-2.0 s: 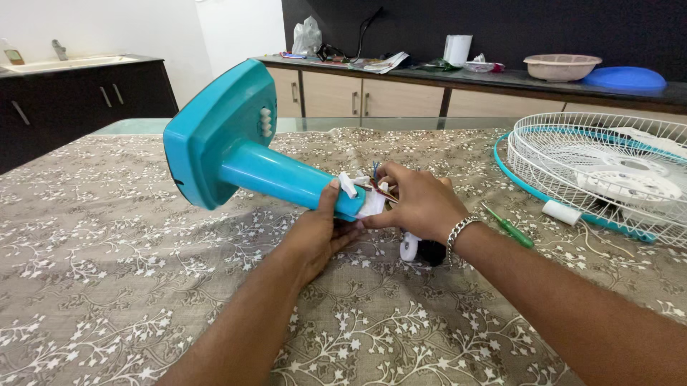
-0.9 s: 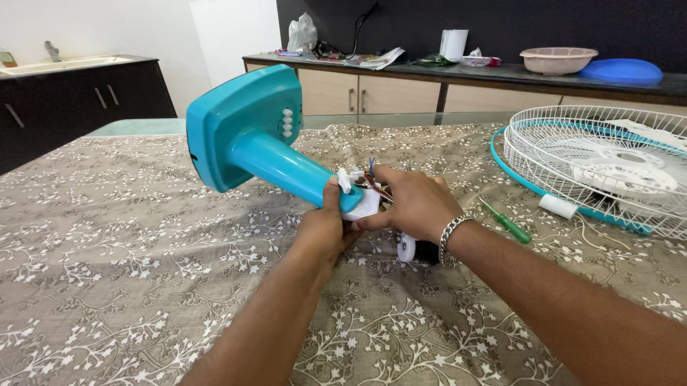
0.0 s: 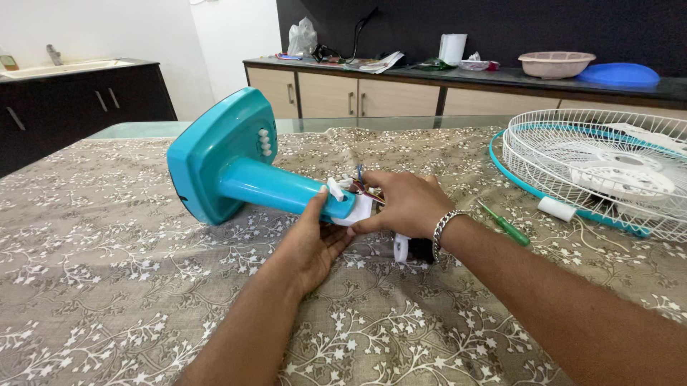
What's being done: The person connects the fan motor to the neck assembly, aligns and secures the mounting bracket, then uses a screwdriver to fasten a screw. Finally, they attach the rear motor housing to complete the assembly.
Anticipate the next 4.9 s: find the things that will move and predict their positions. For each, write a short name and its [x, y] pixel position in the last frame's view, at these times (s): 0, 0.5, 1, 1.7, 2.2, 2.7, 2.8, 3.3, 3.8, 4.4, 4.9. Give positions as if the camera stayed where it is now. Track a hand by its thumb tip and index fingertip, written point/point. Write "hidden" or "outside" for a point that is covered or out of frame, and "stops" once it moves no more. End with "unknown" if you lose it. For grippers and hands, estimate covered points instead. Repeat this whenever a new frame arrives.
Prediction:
black and silver fan motor: [416, 244] [417, 223] stops
left hand: [319, 190]/[343, 203] [317, 190]/[342, 203] [312, 190]/[343, 205] [311, 191]/[345, 204] [304, 190]/[343, 207] [304, 190]/[343, 208] [304, 189]/[344, 207] [305, 192]/[343, 208] [304, 192]/[343, 206] [313, 191]/[344, 207] [312, 194]/[339, 206]
right hand: [355, 237]/[360, 179] [340, 188]/[354, 164] [344, 176]/[325, 178] [339, 186]/[325, 181] [346, 195]/[327, 196] [338, 187]/[332, 192] [328, 190]/[315, 187] [328, 201]/[311, 185] [329, 199]/[312, 186] [338, 200]/[327, 197] [332, 195]/[321, 181]

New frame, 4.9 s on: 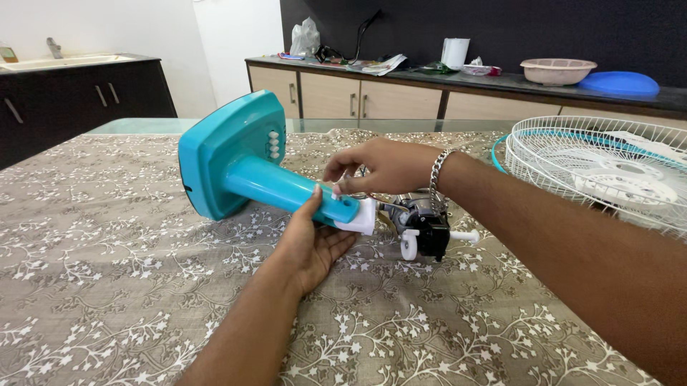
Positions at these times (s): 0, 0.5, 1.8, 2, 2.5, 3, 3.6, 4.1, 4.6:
teal fan base and neck: [247, 174] [248, 174] [252, 170] [251, 171] [251, 162] [286, 125] [336, 138] [346, 125] [326, 143]
black and silver fan motor: [423, 223] [423, 223] [431, 236] [433, 238] [436, 237] [442, 236] [437, 242] [446, 233] [441, 244]
white wing knob: [337, 190] [341, 190] [344, 184] [346, 185] [352, 180] [372, 163] [353, 170] [377, 150] [353, 177]
left hand: [316, 192]/[343, 205] [343, 230]/[344, 215] [339, 235]/[338, 220] [343, 234]/[343, 219] [343, 232]/[337, 209] [349, 214]/[339, 189] [340, 221]/[323, 196] [349, 217]/[338, 192] [310, 164]/[315, 188]
right hand: [337, 194]/[327, 179] [344, 217]/[338, 185] [363, 241]/[364, 191] [364, 240]/[366, 188] [369, 235]/[372, 187] [376, 223]/[381, 167] [372, 238]/[371, 170] [382, 219]/[380, 156] [375, 242]/[367, 177]

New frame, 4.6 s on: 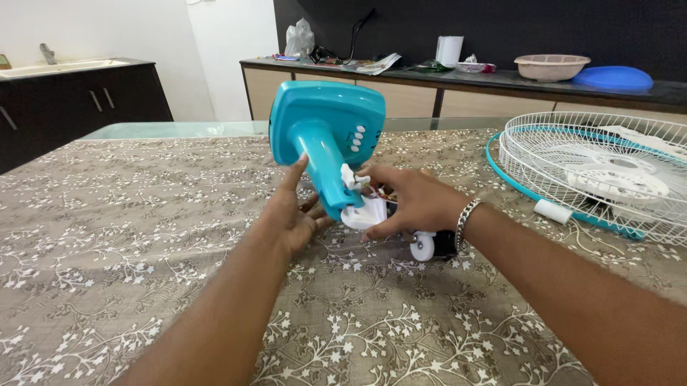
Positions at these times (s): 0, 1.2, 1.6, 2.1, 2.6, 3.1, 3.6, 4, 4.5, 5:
teal fan base and neck: [319, 142] [235, 177] [235, 177] [228, 178] [237, 178] [238, 177] [235, 175] [237, 168] [240, 156] [248, 141]
black and silver fan motor: [436, 241] [421, 251] [420, 255] [419, 255] [418, 257] [418, 251] [415, 253] [416, 254] [425, 249] [430, 245]
white wing knob: [348, 176] [343, 196] [337, 204] [335, 212] [338, 214] [338, 217] [339, 211] [346, 197] [357, 185] [367, 175]
left hand: [304, 163]/[310, 188] [302, 195]/[299, 191] [297, 200]/[295, 194] [295, 206]/[294, 199] [299, 208]/[295, 200] [298, 211]/[298, 199] [298, 208]/[295, 196] [295, 211]/[299, 204] [346, 227]/[351, 235] [351, 226]/[356, 221]
right hand: [371, 241]/[361, 175] [347, 243]/[359, 183] [346, 249]/[354, 190] [346, 253]/[361, 196] [348, 260]/[343, 189] [345, 266]/[339, 204] [343, 257]/[345, 201] [339, 240]/[344, 192] [344, 224]/[360, 188] [351, 216]/[366, 168]

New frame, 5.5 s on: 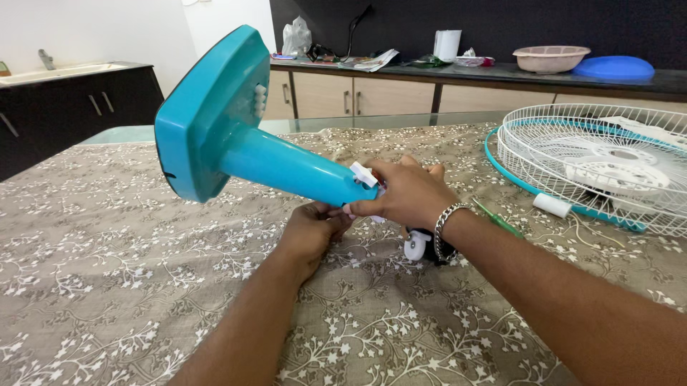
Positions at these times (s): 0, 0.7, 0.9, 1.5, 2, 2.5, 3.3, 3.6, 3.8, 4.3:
teal fan base and neck: [240, 145] [245, 138] [242, 144] [243, 163] [248, 178] [259, 167] [246, 164] [248, 166] [243, 169] [243, 172]
black and silver fan motor: [429, 243] [432, 241] [431, 241] [426, 242] [432, 240] [433, 251] [435, 250] [436, 250] [436, 244] [432, 228]
white wing knob: [363, 174] [369, 170] [365, 172] [357, 179] [347, 190] [346, 200] [359, 194] [360, 194] [360, 193] [353, 190]
left hand: [347, 219]/[350, 211] [346, 206]/[352, 201] [342, 205]/[353, 199] [331, 181]/[345, 190] [331, 193]/[347, 204] [330, 197]/[348, 210] [347, 202]/[360, 205] [347, 202]/[349, 205] [346, 201]/[348, 206] [341, 202]/[342, 205]
right hand: [351, 217]/[362, 171] [352, 210]/[366, 162] [353, 214]/[362, 173] [349, 221]/[361, 189] [359, 206]/[366, 184] [375, 252]/[358, 180] [376, 239]/[380, 167] [377, 239]/[378, 166] [377, 237]/[375, 166] [376, 189]/[366, 180]

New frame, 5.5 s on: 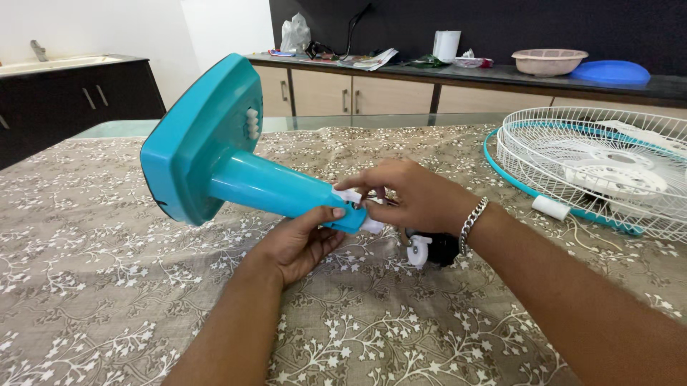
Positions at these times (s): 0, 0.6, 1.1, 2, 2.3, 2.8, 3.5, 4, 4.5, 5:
right hand: [366, 211]/[338, 188] [389, 171]/[391, 173] [389, 202]/[385, 179] [346, 195]/[344, 179] [352, 212]/[342, 190] [334, 203]/[340, 179] [349, 216]/[346, 195] [342, 208]/[361, 190] [359, 223]/[336, 195] [354, 215]/[339, 190]

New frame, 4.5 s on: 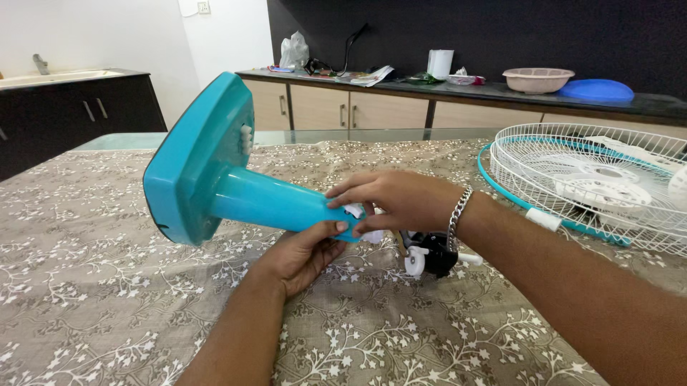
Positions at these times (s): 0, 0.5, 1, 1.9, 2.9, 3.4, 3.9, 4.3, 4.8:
teal fan base and neck: [227, 188] [224, 188] [226, 188] [225, 187] [224, 187] [225, 187] [218, 161] [205, 173] [228, 163]
black and silver fan motor: [429, 249] [429, 249] [429, 249] [429, 249] [429, 249] [422, 228] [426, 196] [422, 187] [421, 214]
white wing knob: [353, 209] [349, 209] [351, 212] [349, 205] [347, 206] [344, 199] [348, 171] [339, 172] [349, 179]
left hand: [341, 224]/[344, 214] [339, 224]/[342, 211] [342, 226]/[342, 208] [339, 222]/[341, 212] [336, 225]/[336, 209] [335, 218]/[337, 215] [341, 190]/[340, 181] [336, 192]/[332, 182] [343, 194]/[338, 192]
right hand: [356, 237]/[333, 210] [352, 229]/[336, 205] [334, 205]/[367, 210] [358, 191]/[362, 159] [472, 204]/[477, 206] [402, 276]/[427, 190] [409, 245]/[433, 170] [406, 241]/[432, 158] [407, 258]/[428, 184]

